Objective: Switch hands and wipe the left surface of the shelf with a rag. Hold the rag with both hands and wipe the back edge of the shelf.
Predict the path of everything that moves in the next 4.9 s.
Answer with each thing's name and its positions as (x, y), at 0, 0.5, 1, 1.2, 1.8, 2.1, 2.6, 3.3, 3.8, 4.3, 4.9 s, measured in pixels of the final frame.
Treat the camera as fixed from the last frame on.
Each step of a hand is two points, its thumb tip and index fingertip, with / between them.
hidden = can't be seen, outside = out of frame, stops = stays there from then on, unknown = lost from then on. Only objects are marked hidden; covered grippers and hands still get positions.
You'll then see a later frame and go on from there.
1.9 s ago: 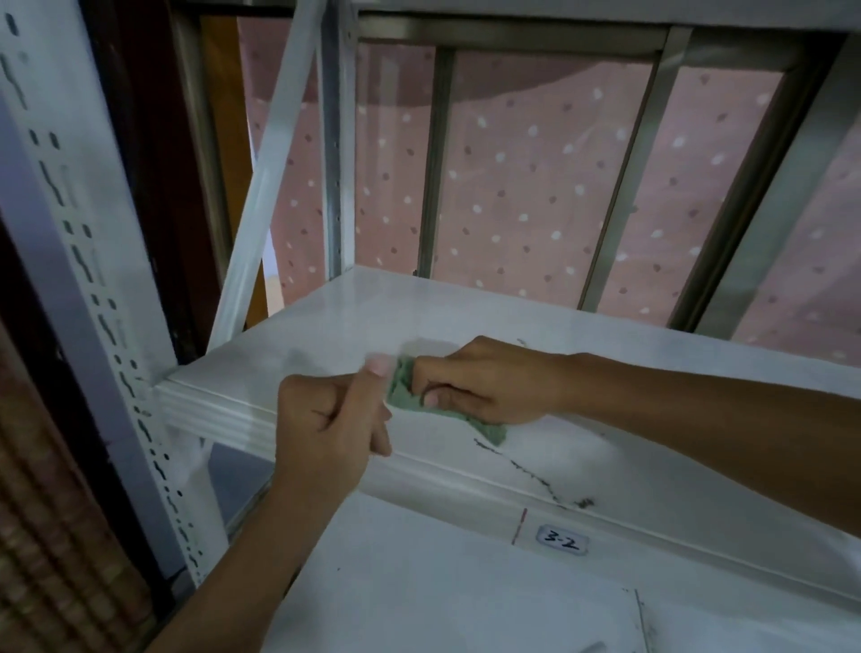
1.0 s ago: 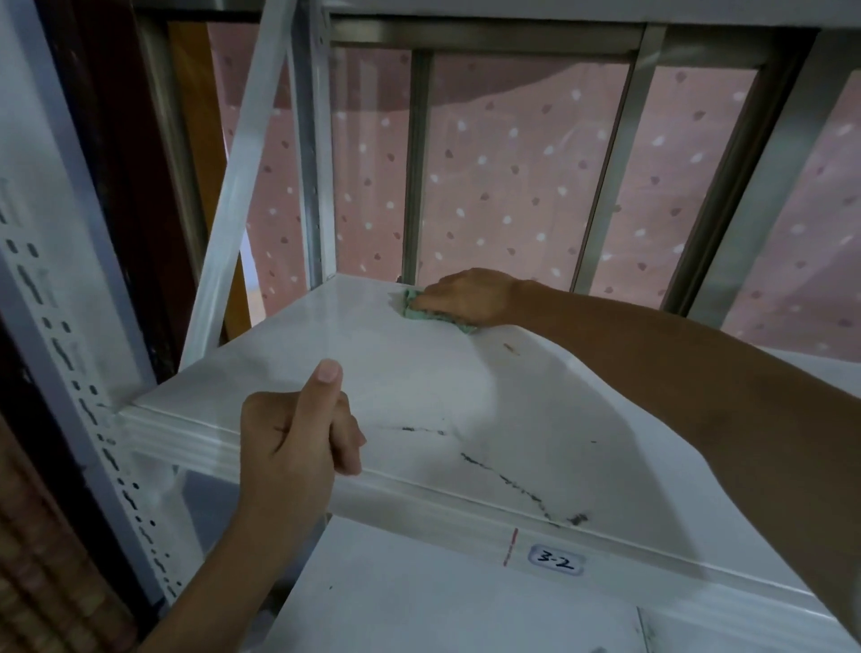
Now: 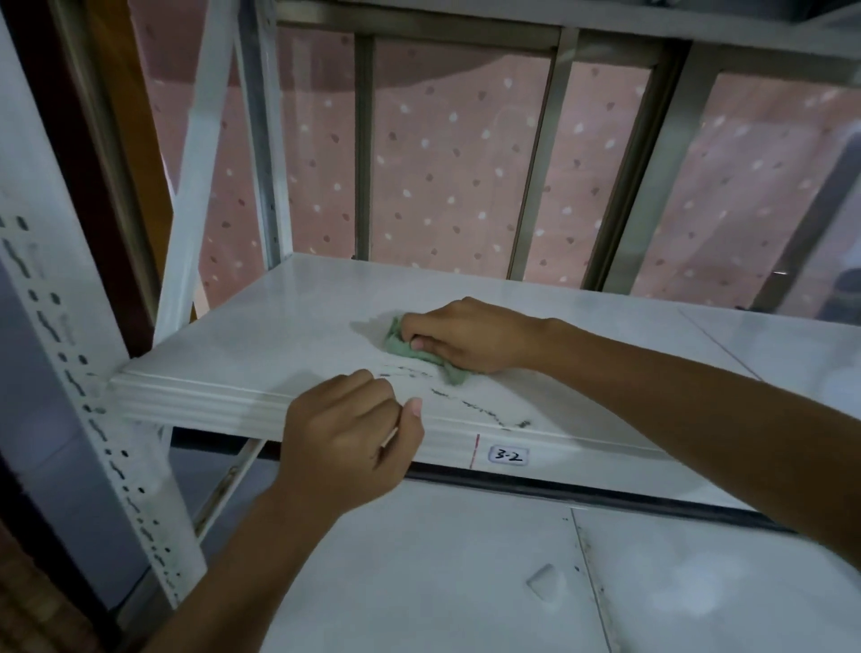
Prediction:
green rag: (414, 350) (562, 351) (503, 380) (443, 371) (119, 378) (172, 382) (357, 281) (274, 283) (222, 368) (421, 442) (659, 445)
left hand: (401, 384)/(371, 437) (411, 388)/(385, 440) (374, 420)/(384, 408) (344, 420)/(349, 420) (156, 414)/(142, 463) (88, 408)/(67, 486) (216, 374)/(217, 392) (199, 386)/(199, 397) (181, 383)/(184, 403) (385, 377)/(368, 406) (651, 428)/(635, 414)
right hand: (417, 338)/(419, 339) (562, 335)/(565, 339) (523, 376)/(526, 371) (470, 378)/(467, 366) (162, 392)/(153, 378) (166, 337)/(185, 336) (362, 252)/(363, 258) (270, 264)/(278, 266) (209, 342)/(219, 348) (396, 388)/(393, 393) (654, 401)/(654, 407)

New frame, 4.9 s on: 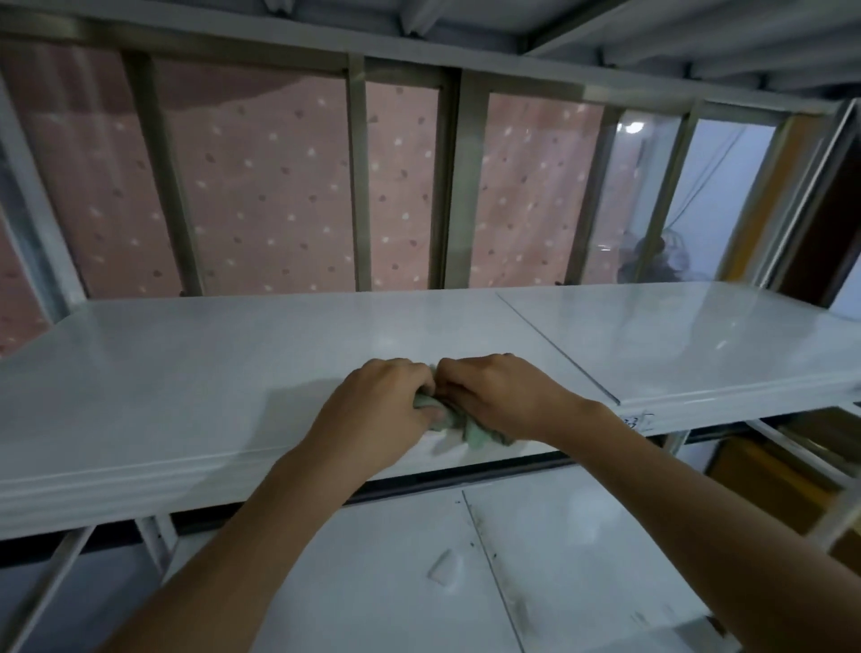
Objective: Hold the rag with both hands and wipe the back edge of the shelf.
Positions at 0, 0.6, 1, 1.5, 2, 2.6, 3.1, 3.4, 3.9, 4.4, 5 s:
green rag: (457, 419) (568, 389) (557, 382) (504, 326) (473, 293) (447, 295) (445, 334) (445, 371) (383, 416) (371, 378) (354, 309)
left hand: (448, 406)/(436, 397) (552, 391)/(544, 365) (538, 381)/(535, 371) (492, 326)/(493, 321) (464, 294)/(459, 292) (427, 295)/(430, 295) (427, 334)/(429, 329) (424, 375)/(428, 367) (356, 424)/(364, 416) (348, 384)/(351, 376) (337, 311)/(339, 307)
right hand: (445, 382)/(451, 386) (575, 351)/(564, 348) (580, 379)/(575, 385) (516, 320)/(511, 329) (485, 290)/(482, 297) (462, 293)/(455, 299) (466, 335)/(458, 333) (467, 372)/(461, 364) (415, 415)/(407, 401) (399, 376)/(387, 367) (373, 308)/(365, 306)

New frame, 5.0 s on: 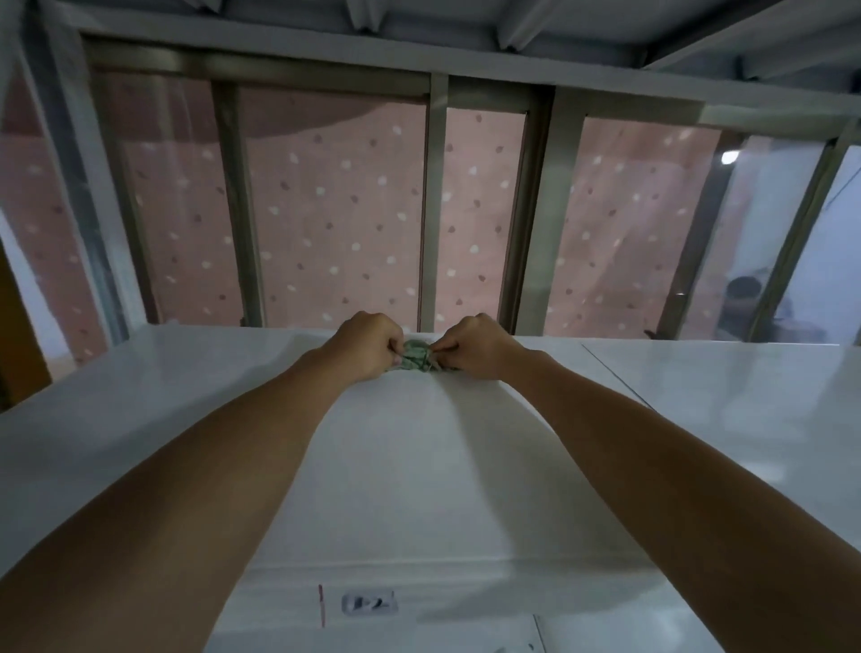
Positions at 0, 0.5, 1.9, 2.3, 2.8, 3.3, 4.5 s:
green rag: (417, 355) (374, 331) (136, 493) (4, 535) (86, 448) (188, 364) (162, 327)
left hand: (398, 358)/(400, 352) (352, 332)/(357, 328) (90, 502)/(108, 488) outside (42, 456)/(58, 444) (161, 366)/(173, 359) (123, 323)/(128, 324)
right hand: (439, 356)/(429, 353) (390, 330)/(385, 327) (152, 502)/(173, 483) (25, 546)/(55, 521) (110, 457)/(123, 444) (208, 364)/(211, 363) (164, 330)/(176, 337)

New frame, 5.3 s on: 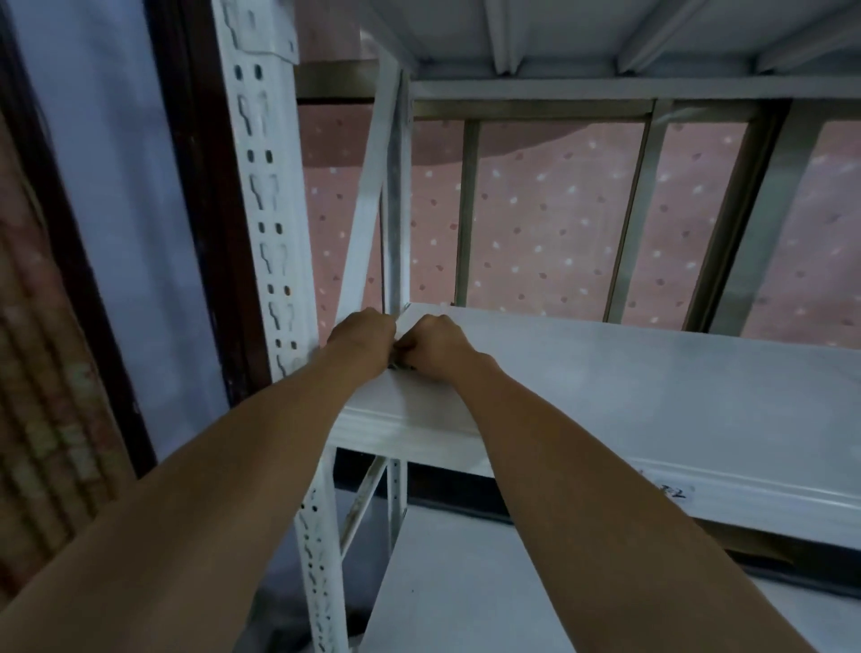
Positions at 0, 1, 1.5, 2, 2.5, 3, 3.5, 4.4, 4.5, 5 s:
green rag: (394, 355) (536, 404) outside outside outside outside (854, 347) outside outside outside
left hand: (373, 347)/(376, 336) (504, 411)/(514, 389) outside outside outside (851, 362)/(843, 354) (830, 338)/(823, 339) outside outside outside
right hand: (398, 354)/(411, 365) (568, 414)/(552, 414) outside outside outside outside outside outside outside outside

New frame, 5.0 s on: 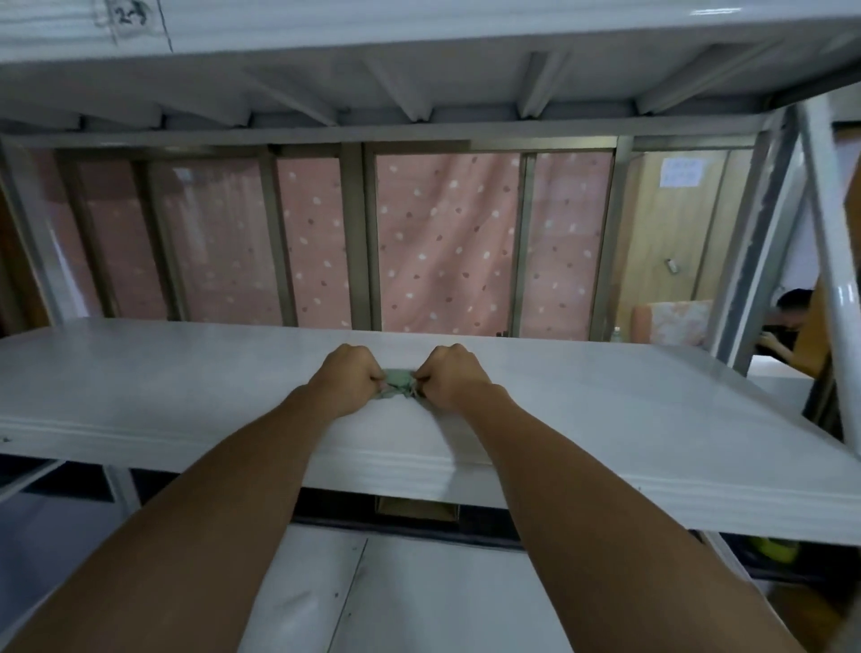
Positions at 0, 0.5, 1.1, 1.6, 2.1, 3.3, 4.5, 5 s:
green rag: (400, 384) (405, 428) (450, 423) (468, 372) (474, 345) (521, 338) (529, 416) (586, 456)
left hand: (384, 382)/(382, 379) (376, 427)/(382, 422) (427, 418)/(431, 405) (452, 371)/(452, 364) (459, 344)/(459, 342) (507, 335)/(506, 329) (506, 414)/(504, 407) (557, 454)/(556, 443)
right hand: (416, 380)/(418, 376) (430, 429)/(425, 429) (480, 422)/(464, 419) (493, 372)/(479, 375) (489, 344)/(482, 341) (536, 335)/(527, 333) (554, 416)/(544, 412) (623, 464)/(604, 454)

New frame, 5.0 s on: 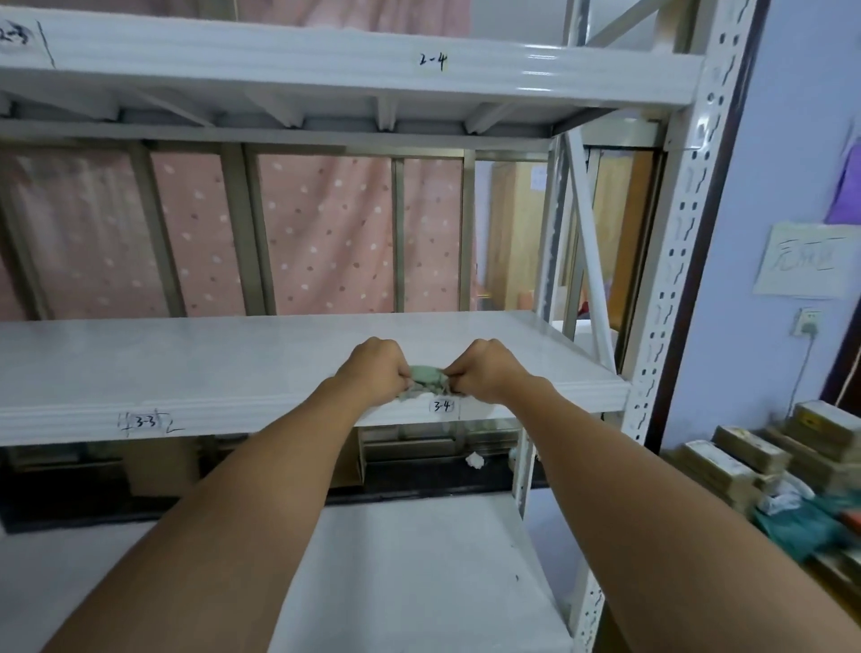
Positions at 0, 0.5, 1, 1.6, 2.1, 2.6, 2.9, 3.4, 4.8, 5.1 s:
green rag: (428, 380) (459, 366) (449, 334) (447, 312) (482, 310) (492, 318) (508, 339) (573, 372) (518, 315) (509, 306)
left hand: (407, 380)/(408, 374) (444, 368)/(440, 358) (434, 336)/(435, 332) (436, 309)/(434, 306) (471, 310)/(469, 309) (482, 319)/(474, 315) (494, 339)/(487, 338) (557, 377)/(546, 374) (506, 318)/(505, 317) (497, 308)/(498, 310)
right hand: (450, 381)/(441, 377) (483, 370)/(472, 366) (470, 338)/(460, 335) (462, 311)/(456, 309) (496, 310)/(493, 305) (509, 318)/(503, 318) (531, 339)/(522, 339) (610, 373)/(604, 368) (535, 312)/(530, 312) (525, 305)/(521, 304)

